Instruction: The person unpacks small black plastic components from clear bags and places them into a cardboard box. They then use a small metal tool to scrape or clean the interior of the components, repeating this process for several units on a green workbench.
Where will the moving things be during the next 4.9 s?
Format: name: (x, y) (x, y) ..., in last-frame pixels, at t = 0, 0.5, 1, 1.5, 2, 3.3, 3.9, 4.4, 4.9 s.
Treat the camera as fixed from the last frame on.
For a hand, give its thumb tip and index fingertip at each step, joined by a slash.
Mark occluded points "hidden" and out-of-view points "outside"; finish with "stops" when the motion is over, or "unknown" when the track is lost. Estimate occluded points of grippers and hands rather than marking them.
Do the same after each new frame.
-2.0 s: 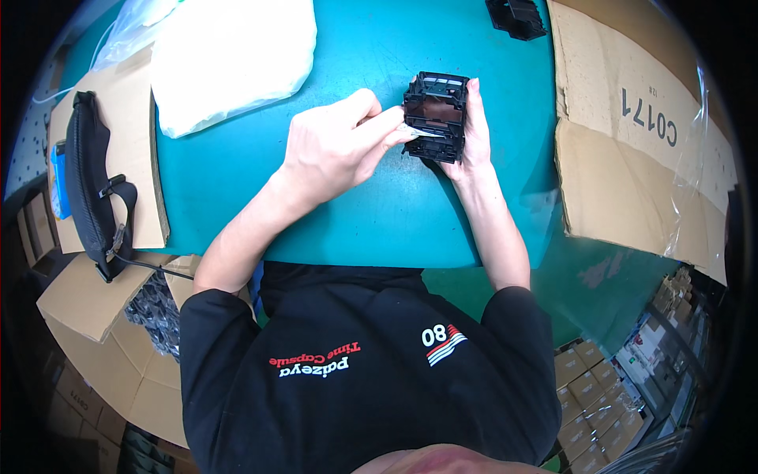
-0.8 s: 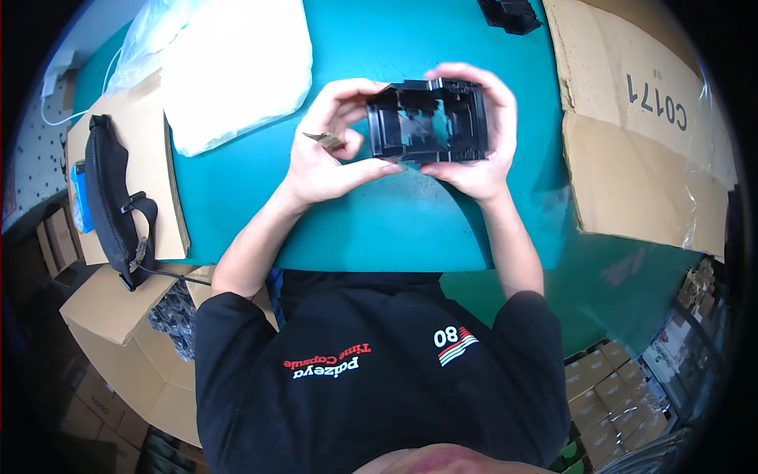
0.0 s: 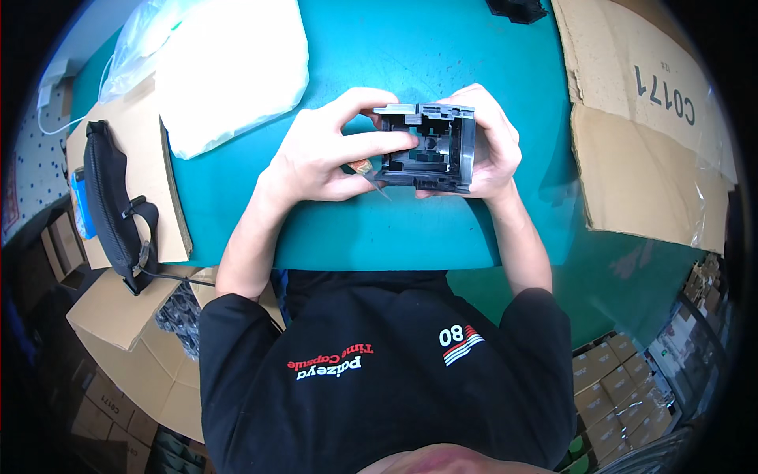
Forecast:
black plastic housing: (425, 147) (424, 149) (424, 150) (424, 155) (416, 118) (449, 108) (443, 115) (433, 115) (440, 93)
red-handled craft knife: (359, 166) (360, 172) (359, 168) (355, 174) (331, 152) (315, 108) (341, 148) (335, 175) (331, 171)
left hand: (378, 172)/(411, 139) (379, 173)/(408, 148) (380, 175)/(404, 132) (376, 170)/(404, 139) (380, 156)/(360, 121) (320, 99)/(333, 93) (395, 153)/(394, 85) (390, 151)/(395, 118) (385, 144)/(387, 123)
right hand: (405, 189)/(438, 106) (404, 195)/(442, 110) (403, 195)/(441, 111) (400, 181)/(435, 114) (419, 137)/(456, 56) (419, 154)/(478, 70) (416, 160)/(469, 72) (417, 156)/(458, 72) (423, 128)/(465, 62)

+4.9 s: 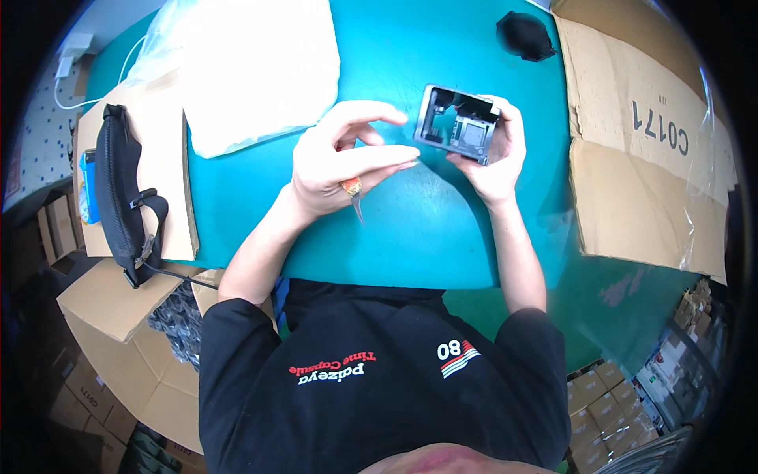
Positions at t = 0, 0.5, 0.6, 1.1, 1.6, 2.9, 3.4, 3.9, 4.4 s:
black plastic housing: (457, 123) (463, 97) stops
red-handled craft knife: (351, 186) (371, 140) stops
small clear plastic bag: hidden hidden hidden hidden (336, 173) (370, 140) (392, 126) (394, 134) (404, 144)
left hand: (405, 165)/(411, 146) (316, 96)/(312, 86) (287, 82)/(282, 73) (301, 84)/(285, 74) (365, 128)/(364, 115) (391, 150)/(363, 154) (417, 177)/(394, 166) (402, 157)/(399, 145) (404, 160)/(399, 142)
right hand: (437, 154)/(481, 96) (462, 119)/(491, 86) (463, 119)/(492, 81) (456, 118)/(501, 70) (426, 164)/(466, 116) (434, 157)/(451, 137) (420, 155)/(430, 163) (420, 154)/(434, 137) (423, 160)/(439, 160)

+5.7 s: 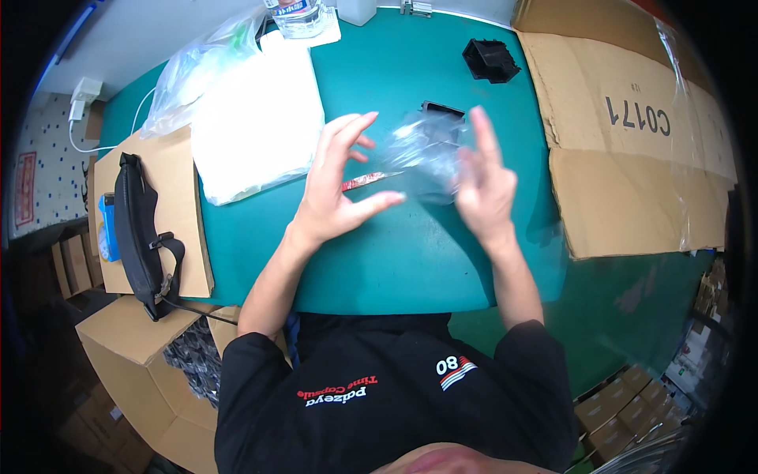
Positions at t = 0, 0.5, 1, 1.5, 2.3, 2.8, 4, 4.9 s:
black plastic housing: (442, 123) (429, 139) (419, 169) (408, 181) (392, 157) (394, 153) (376, 143) (415, 166)
small clear plastic bag: (424, 154) (482, 110) (415, 124) (417, 143) (398, 148) (400, 150) (388, 160) (416, 159)
left hand: (392, 186)/(376, 120) (409, 171)/(411, 146) (396, 189)/(399, 142) (386, 203)/(403, 162) (392, 183)/(363, 153) (401, 188)/(367, 147) (359, 149)/(355, 141) (382, 177)/(378, 152)
right hand: (461, 156)/(468, 108) (497, 121)/(500, 104) (439, 149)/(428, 129) (442, 148)/(434, 124) (413, 188)/(424, 169) (386, 204)/(406, 181) (406, 226)/(418, 195) (424, 158)/(423, 149)

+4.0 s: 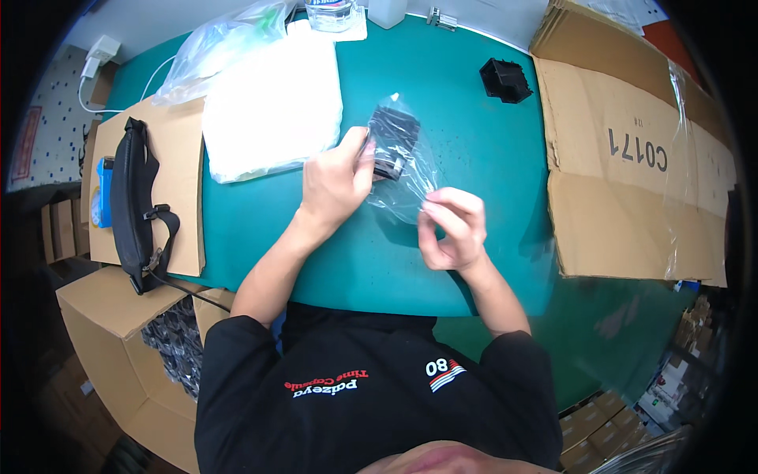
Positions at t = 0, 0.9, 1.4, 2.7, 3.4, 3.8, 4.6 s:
black plastic housing: (391, 142) (422, 170) (425, 170) (430, 165) (206, 373) (169, 391) (188, 378)
small clear plastic bag: (399, 160) (424, 163) (419, 167) (430, 162) (218, 360) (171, 389) (190, 375)
left hand: (371, 146)/(368, 138) (389, 176)/(390, 151) (379, 176)/(375, 170) (423, 204)/(423, 154) (215, 372)/(198, 344) (167, 385)/(157, 385) (175, 367)/(168, 369)
right hand: (409, 226)/(426, 196) (430, 164)/(430, 155) (410, 195)/(425, 161) (420, 179)/(425, 164) (473, 151)/(464, 146) (457, 143)/(448, 141) (468, 159)/(461, 156)

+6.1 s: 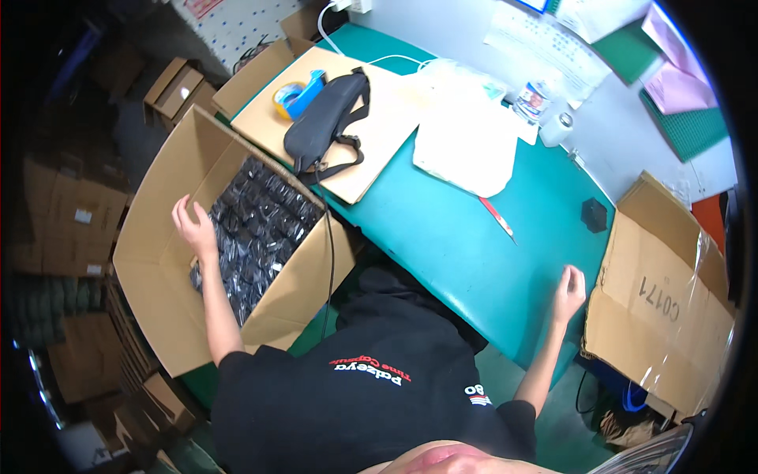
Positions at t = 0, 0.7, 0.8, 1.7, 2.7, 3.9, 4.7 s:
black plastic housing: (593, 214) (593, 214) (593, 214) (593, 214) (591, 214) (524, 273) (512, 267)
red-handled craft knife: (497, 218) (497, 218) (497, 218) (497, 218) (497, 218) (494, 229) (489, 249)
left hand: (195, 204)/(188, 197) (251, 117)/(224, 115) (252, 116)/(223, 115) (246, 121)/(244, 111) (291, 124)/(296, 115) (488, 232)/(492, 226) (484, 251)/(487, 248)
right hand: (568, 270)/(566, 267) (556, 239)/(560, 234) (555, 238)/(559, 232) (555, 240)/(559, 239) (590, 215)/(595, 209) (523, 276)/(535, 263) (486, 271)/(515, 248)

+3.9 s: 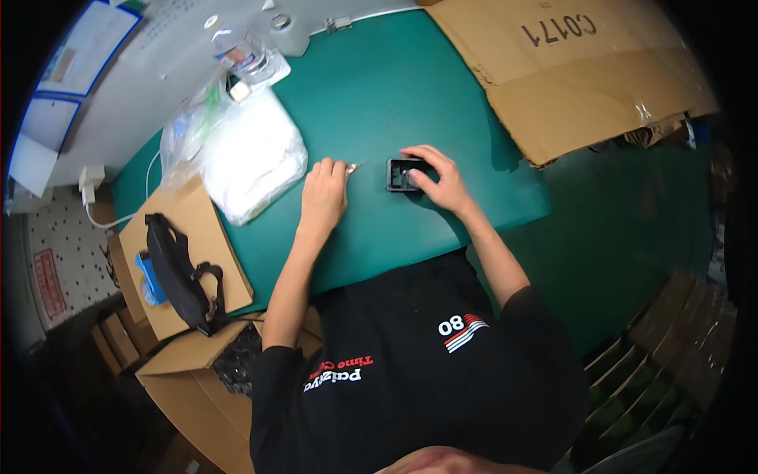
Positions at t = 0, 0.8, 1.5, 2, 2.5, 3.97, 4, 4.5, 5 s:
black plastic housing: (406, 175) (391, 187) stops
red-handled craft knife: (346, 171) (353, 206) (364, 212) (362, 212) (363, 213) (364, 211) (362, 209) (356, 196) (357, 195)
left hand: (346, 177)/(342, 169) (353, 209)/(353, 202) (361, 216)/(361, 202) (361, 215)/(358, 204) (367, 218)/(360, 213) (365, 216)/(360, 212) (364, 214)/(359, 211) (358, 201)/(353, 199) (357, 201)/(353, 196)
right hand: (411, 175)/(406, 152) (377, 213)/(374, 170) (375, 215)/(373, 171) (375, 216)/(373, 172) (377, 217)/(374, 172) (376, 217)/(373, 174) (376, 217)/(373, 174) (376, 218)/(384, 172) (376, 218)/(385, 171)

